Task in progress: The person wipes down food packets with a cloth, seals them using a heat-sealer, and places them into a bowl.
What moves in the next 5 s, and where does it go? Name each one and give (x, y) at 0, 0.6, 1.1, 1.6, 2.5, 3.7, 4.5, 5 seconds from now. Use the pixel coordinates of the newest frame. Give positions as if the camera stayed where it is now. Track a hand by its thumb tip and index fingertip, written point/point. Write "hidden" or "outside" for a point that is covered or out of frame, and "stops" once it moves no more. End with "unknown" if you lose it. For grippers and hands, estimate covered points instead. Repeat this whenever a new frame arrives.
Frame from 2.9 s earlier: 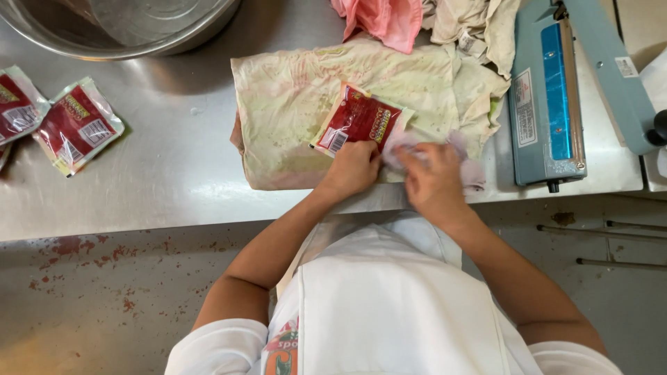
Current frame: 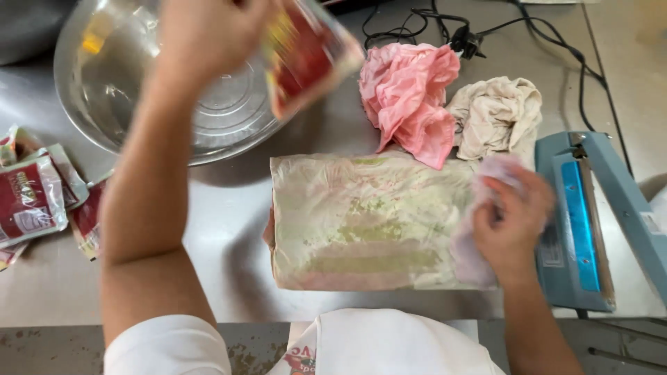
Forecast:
red food packet: hidden (417, 260) (424, 258) (428, 264) (428, 265) (419, 274) (425, 281) (428, 283)
lilac wiping cloth: (490, 214) (496, 221) (496, 221) (496, 221) (557, 298) (443, 284) (449, 281) (476, 201)
right hand: (489, 201)/(488, 181) (447, 248)/(447, 246) (464, 259)/(470, 263) (476, 256)/(477, 248) (610, 260)/(608, 255) (460, 275)/(461, 256) (480, 272)/(472, 260) (446, 278)/(445, 265)

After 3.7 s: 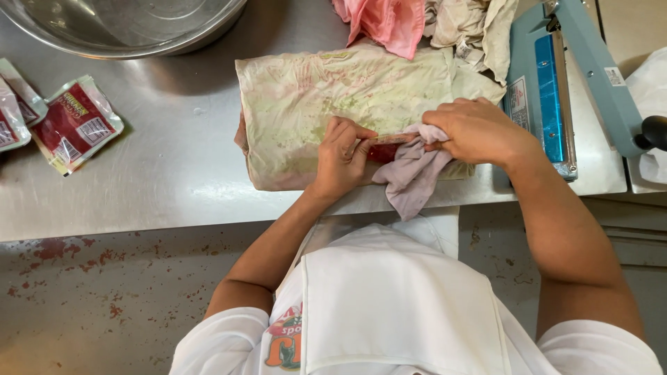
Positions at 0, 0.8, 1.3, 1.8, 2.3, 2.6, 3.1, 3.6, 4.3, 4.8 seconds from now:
red food packet: (388, 148) (393, 152) (395, 153) (474, 158) (528, 108) (527, 98) (520, 96) (518, 97) (523, 100) (518, 102)
lilac wiping cloth: (415, 169) (421, 167) (437, 79) stops
blue-grey heat sealer lever with black knob: (601, 75) (601, 75) (601, 75) (601, 75) (601, 75) (601, 75) (578, 78) (573, 78) (589, 74) (572, 84)
left hand: (372, 138)/(372, 139) (372, 141)/(373, 144) (371, 144)/(371, 142) (420, 145)/(458, 154) (513, 112)/(502, 96) (506, 109)/(495, 87) (504, 105)/(493, 80) (504, 106)/(489, 82) stops
right hand: (429, 152)/(431, 136) (449, 148)/(441, 138) (412, 142)/(412, 135) (516, 152)/(512, 161) (594, 101)/(593, 114) outside (599, 146)/(601, 129) (598, 149)/(597, 133) (642, 130)/(641, 105) (596, 150)/(594, 131)

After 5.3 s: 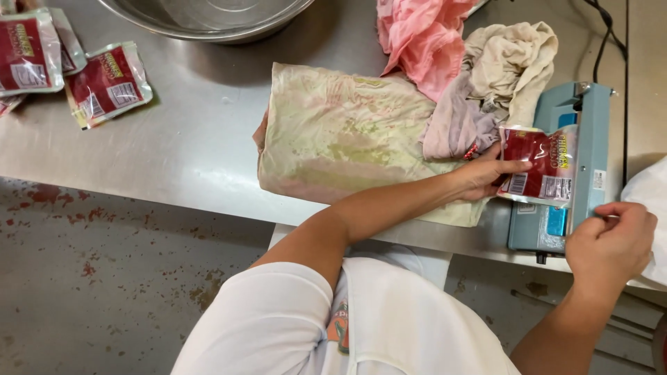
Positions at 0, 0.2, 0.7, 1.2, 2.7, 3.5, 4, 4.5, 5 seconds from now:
red food packet: (537, 165) (547, 164) (364, 155) (339, 157) (361, 125) (368, 148) (366, 147) stops
lilac wiping cloth: (459, 123) (459, 123) (459, 123) (385, 134) (383, 154) (443, 169) (445, 170) (440, 176) (444, 169)
blue-grey heat sealer lever with black knob: (592, 161) (603, 158) (609, 163) stops
left hand: (530, 167)/(524, 148) (534, 169)/(526, 149) (357, 139)/(352, 100) (323, 157)/(317, 156) (322, 158)/(316, 159) (365, 172)/(362, 161) (370, 183)/(371, 177) (374, 181)/(370, 178) (377, 179)/(372, 179)
right hand: (603, 231)/(602, 217) (630, 218)/(624, 207) (483, 148)/(480, 128) (359, 156)/(353, 123) (339, 201)/(331, 166) (415, 206)/(416, 184) (415, 188)/(422, 162) (397, 202)/(396, 182) (411, 190)/(406, 170)

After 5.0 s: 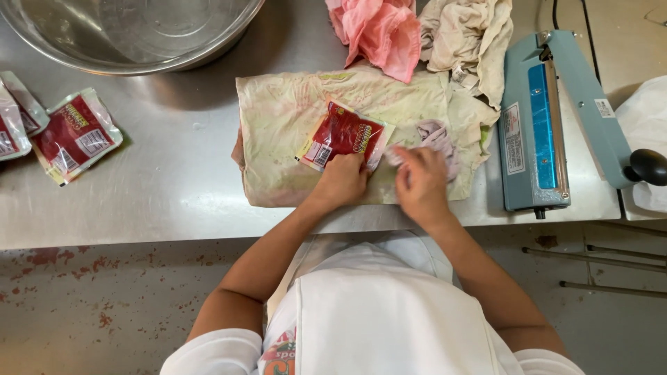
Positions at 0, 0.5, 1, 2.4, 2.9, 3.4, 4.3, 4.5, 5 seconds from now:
red food packet: (345, 139) (347, 141) (348, 142) (343, 146) (26, 92) stops
lilac wiping cloth: (429, 148) (423, 155) (421, 152) (409, 151) (402, 151) (404, 152) (411, 148) stops
left hand: (366, 171)/(361, 173) (366, 171)/(359, 173) (361, 193)/(359, 191) (299, 158)/(296, 159) outside (281, 121)/(281, 102) (371, 138)/(373, 127) (365, 140)/(369, 134) (367, 145)/(371, 143)
right hand: (401, 175)/(393, 157) (386, 187)/(379, 180) (389, 196)/(378, 191) (384, 155)/(388, 132) (385, 157)/(390, 135) (411, 145)/(407, 132) (409, 151)/(412, 138) stops

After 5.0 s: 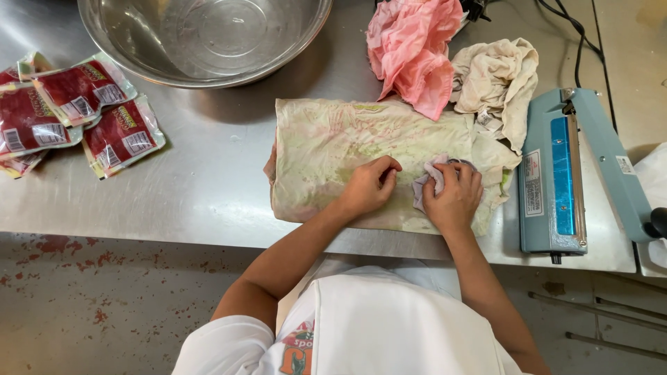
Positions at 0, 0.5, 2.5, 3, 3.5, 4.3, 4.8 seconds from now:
red food packet: hidden hidden outside (392, 176) (390, 169) (382, 161) (377, 157)
lilac wiping cloth: (435, 179) (435, 177) (441, 173) (456, 206) stops
left hand: (393, 172)/(397, 170) (392, 172)/(397, 170) outside (385, 178)/(382, 177) (390, 195)/(383, 193) (348, 157)/(347, 154) (343, 150)/(343, 144)
right hand: (431, 181)/(436, 171) (431, 181)/(436, 170) (416, 178)/(433, 164) (399, 159)/(393, 151) (404, 172)/(403, 171) (426, 157)/(426, 160) (416, 155)/(417, 158)

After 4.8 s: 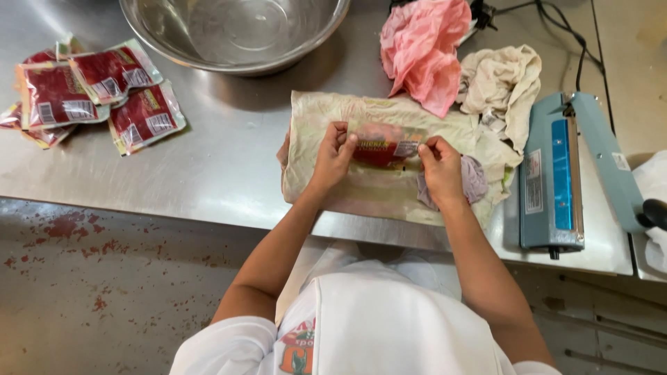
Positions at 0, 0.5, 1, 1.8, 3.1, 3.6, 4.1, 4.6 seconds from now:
red food packet: (386, 146) (385, 145) (384, 149) (378, 176) (376, 160) (352, 160) (383, 163) (441, 176)
lilac wiping cloth: (459, 182) (459, 182) (440, 182) (351, 165) (420, 163) (388, 184) (431, 186) (472, 131)
left hand: (354, 136)/(354, 131) (352, 132)/(357, 138) (352, 134)/(356, 131) (350, 144)/(349, 145) (349, 148)/(350, 150) (346, 154)/(345, 156) (351, 155)/(352, 154) (400, 173)/(439, 170)
right hand: (422, 147)/(423, 149) (421, 138)/(421, 143) (437, 163)/(451, 151) (340, 134)/(342, 96) (410, 161)/(399, 131) (376, 162)/(373, 152) (399, 168)/(400, 129) (474, 171)/(480, 173)

